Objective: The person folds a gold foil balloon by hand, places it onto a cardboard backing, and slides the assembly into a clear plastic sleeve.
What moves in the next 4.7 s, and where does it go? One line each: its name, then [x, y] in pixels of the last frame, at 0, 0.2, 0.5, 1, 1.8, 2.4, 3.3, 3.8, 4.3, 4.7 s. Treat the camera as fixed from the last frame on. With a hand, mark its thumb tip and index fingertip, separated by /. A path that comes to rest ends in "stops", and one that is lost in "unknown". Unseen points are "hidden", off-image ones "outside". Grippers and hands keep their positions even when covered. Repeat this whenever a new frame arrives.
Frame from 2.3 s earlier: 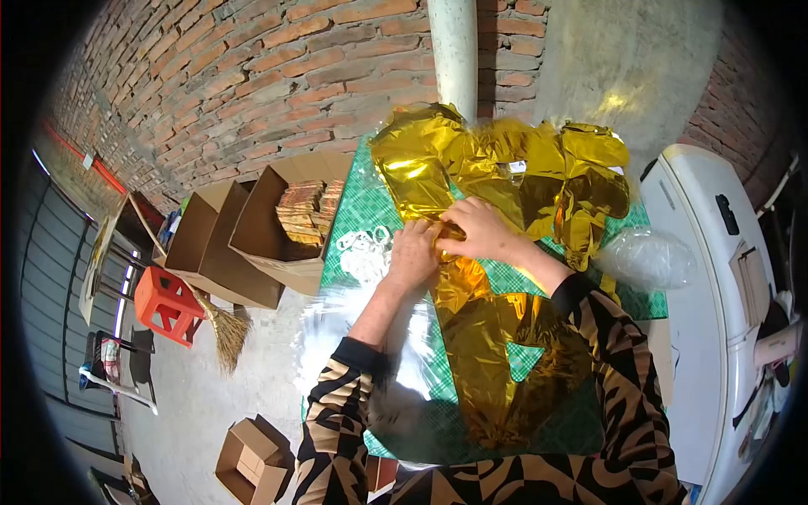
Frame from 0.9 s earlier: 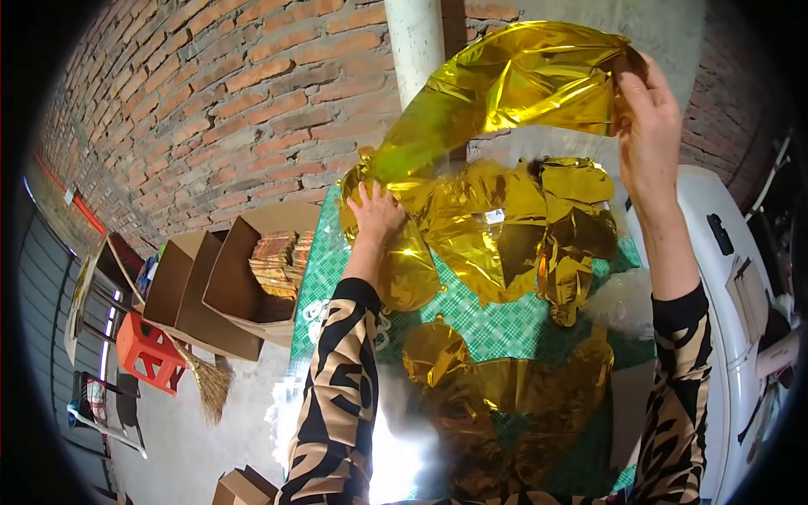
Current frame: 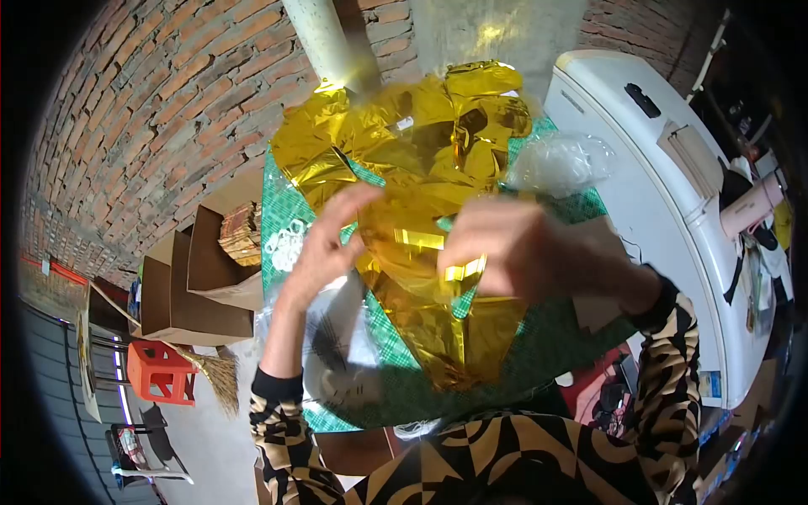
long curved gold foil balloon: [414, 227] [431, 274] [440, 287] [431, 295] [442, 292] [451, 298] [454, 294] [453, 302] stops
left hand: [361, 238]/[377, 194] [391, 305]/[413, 272] [366, 314]/[364, 284] [353, 374]/[318, 346] [343, 370]/[319, 350] [469, 369]/[454, 336] [442, 332]/[428, 301] [441, 327]/[429, 296] [392, 285]/[377, 250] [365, 246]/[352, 242]
right hand: [473, 267]/[447, 261] [483, 365]/[467, 363] [497, 383]/[496, 380] [444, 376]/[424, 352] [466, 317]/[464, 286] [503, 350]/[509, 312] [566, 289]/[573, 259] [530, 266]/[538, 234] [478, 215]/[493, 195] [495, 212]/[506, 200]

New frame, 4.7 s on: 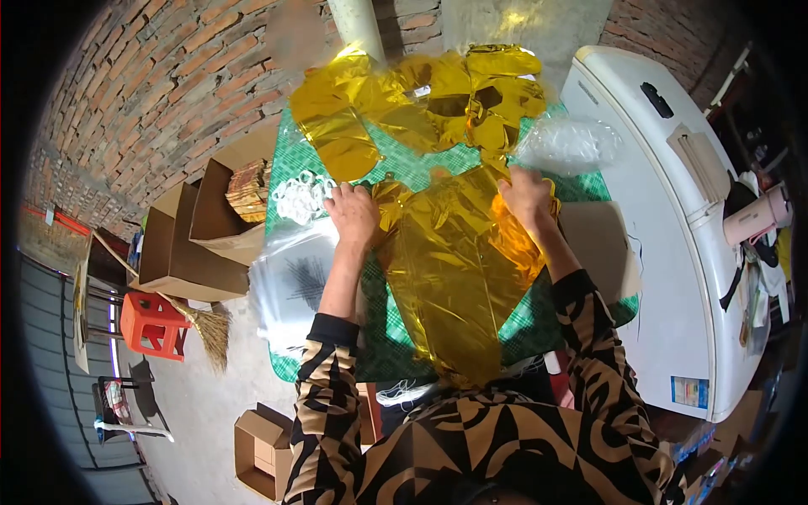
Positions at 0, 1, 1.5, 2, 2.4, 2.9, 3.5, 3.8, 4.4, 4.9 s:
long curved gold foil balloon: [448, 265] [461, 265] [461, 267] [462, 274] [455, 281] stops
left hand: [370, 202]/[358, 196] [432, 271]/[422, 246] [427, 302]/[420, 273] [401, 323]/[412, 300] [403, 324]/[411, 303] [406, 332]/[412, 308] [413, 364]/[402, 329] [411, 373]/[401, 339] [412, 370]/[407, 343] [416, 370]/[411, 348]
right hand: [501, 183]/[512, 174] [504, 183]/[521, 178] [510, 187]/[529, 169] [507, 338]/[505, 317] [482, 350]/[484, 326] [477, 370]/[466, 355] [459, 378]/[449, 351] [446, 382]/[448, 358] [444, 369]/[445, 364] [445, 366]/[446, 363]

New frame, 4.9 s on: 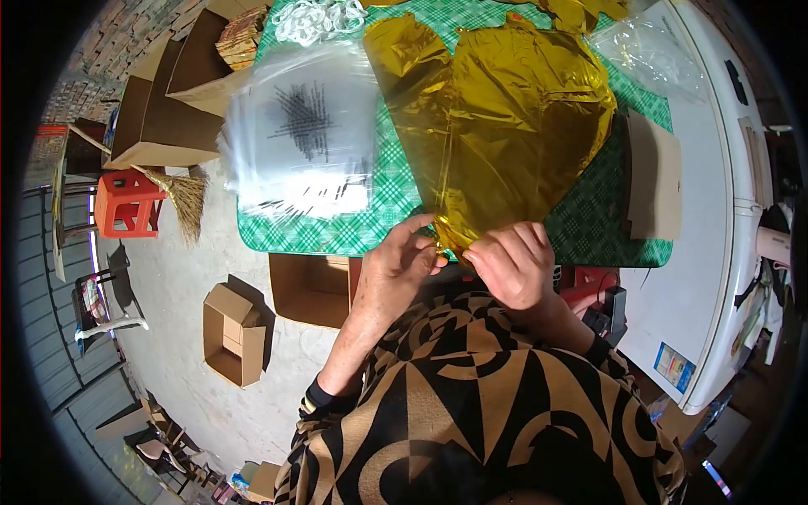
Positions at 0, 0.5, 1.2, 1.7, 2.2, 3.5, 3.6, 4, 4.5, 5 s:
long curved gold foil balloon: [502, 139] [499, 136] [504, 134] [496, 135] [498, 129] [505, 117] [505, 116] [499, 123] [510, 122] [510, 122]
lobed gold foil balloon: [578, 13] [578, 13] [578, 13] [578, 13] [578, 13] [578, 13] [578, 13] [578, 13] [578, 13] outside
left hand: [431, 250]/[428, 219] [431, 246]/[427, 217] [430, 249]/[427, 221] [426, 250]/[431, 222] [469, 218]/[461, 171] unknown
right hand: [473, 253]/[479, 248] [453, 255]/[461, 249] [495, 215]/[498, 204] [533, 82]/[534, 52] [536, 83]/[538, 54] [571, 42]/[573, 28] [570, 38]/[570, 24] [551, 44]/[553, 25] [561, 45]/[574, 25] [570, 28]/[573, 26]

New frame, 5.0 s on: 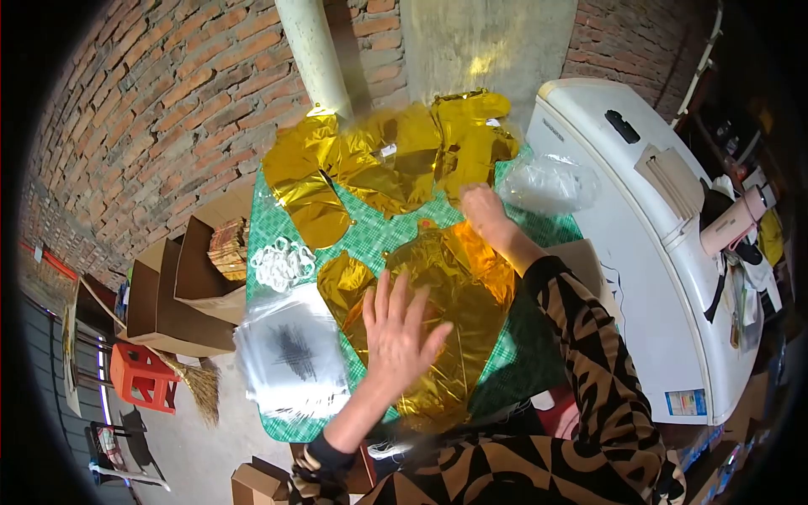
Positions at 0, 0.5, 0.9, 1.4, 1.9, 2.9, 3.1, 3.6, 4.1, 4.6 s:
lobed gold foil balloon: [471, 145] [467, 144] [471, 137] [465, 126] [457, 94] [359, 160] [388, 259] [384, 309] [387, 314] [446, 300]
left hand: [448, 327]/[424, 290] [451, 201]/[443, 181] [461, 175]/[463, 165] [447, 142]/[438, 151] [427, 60]/[432, 71] [312, 243]/[306, 248] [373, 379]/[370, 361] [397, 408]/[388, 407] [400, 411]/[390, 412] [406, 431]/[408, 421]
right hand: [465, 204]/[467, 200] [459, 192]/[466, 190] [466, 171]/[471, 169] [452, 186]/[453, 180] [448, 170]/[457, 154] [450, 134]/[409, 151] [437, 172]/[418, 189] [400, 235]/[404, 229] [363, 248]/[361, 241] [461, 193]/[466, 187]

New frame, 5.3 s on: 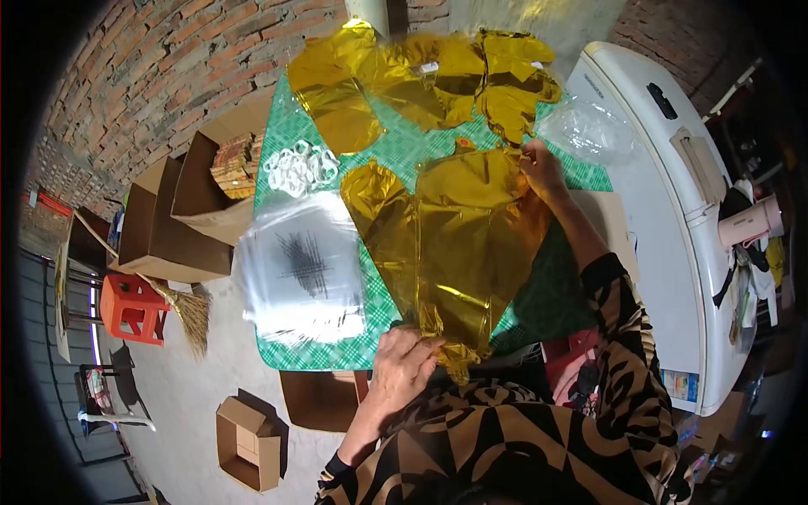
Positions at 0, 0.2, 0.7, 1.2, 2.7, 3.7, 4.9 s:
left hand: [433, 359]/[440, 341] [428, 363]/[438, 340] [396, 357]/[403, 339] [413, 367]/[408, 345] [431, 300]/[423, 272] [436, 302]/[423, 267] [434, 236]/[418, 199]
right hand: [521, 159]/[525, 147] [523, 158]/[524, 149] [526, 152]/[524, 148] [528, 150]/[527, 145] [452, 182]/[439, 167] [448, 190]/[430, 171] [450, 202]/[430, 178]

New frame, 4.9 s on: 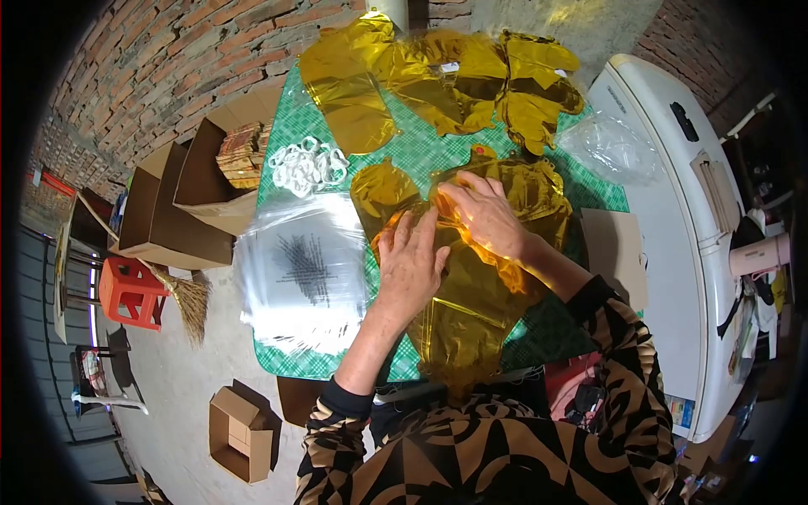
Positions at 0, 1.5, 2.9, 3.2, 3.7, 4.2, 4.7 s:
left hand: [445, 250]/[432, 210] [436, 238]/[428, 206] [432, 236]/[429, 205] [433, 237]/[429, 204] [419, 199]/[420, 177] [423, 200]/[430, 174] [426, 200]/[429, 172]
right hand: [463, 213]/[445, 186] [469, 205]/[455, 183] [448, 175]/[428, 170] [458, 173]/[438, 165] [491, 197]/[480, 180] [490, 218]/[481, 193] [457, 235]/[453, 196]

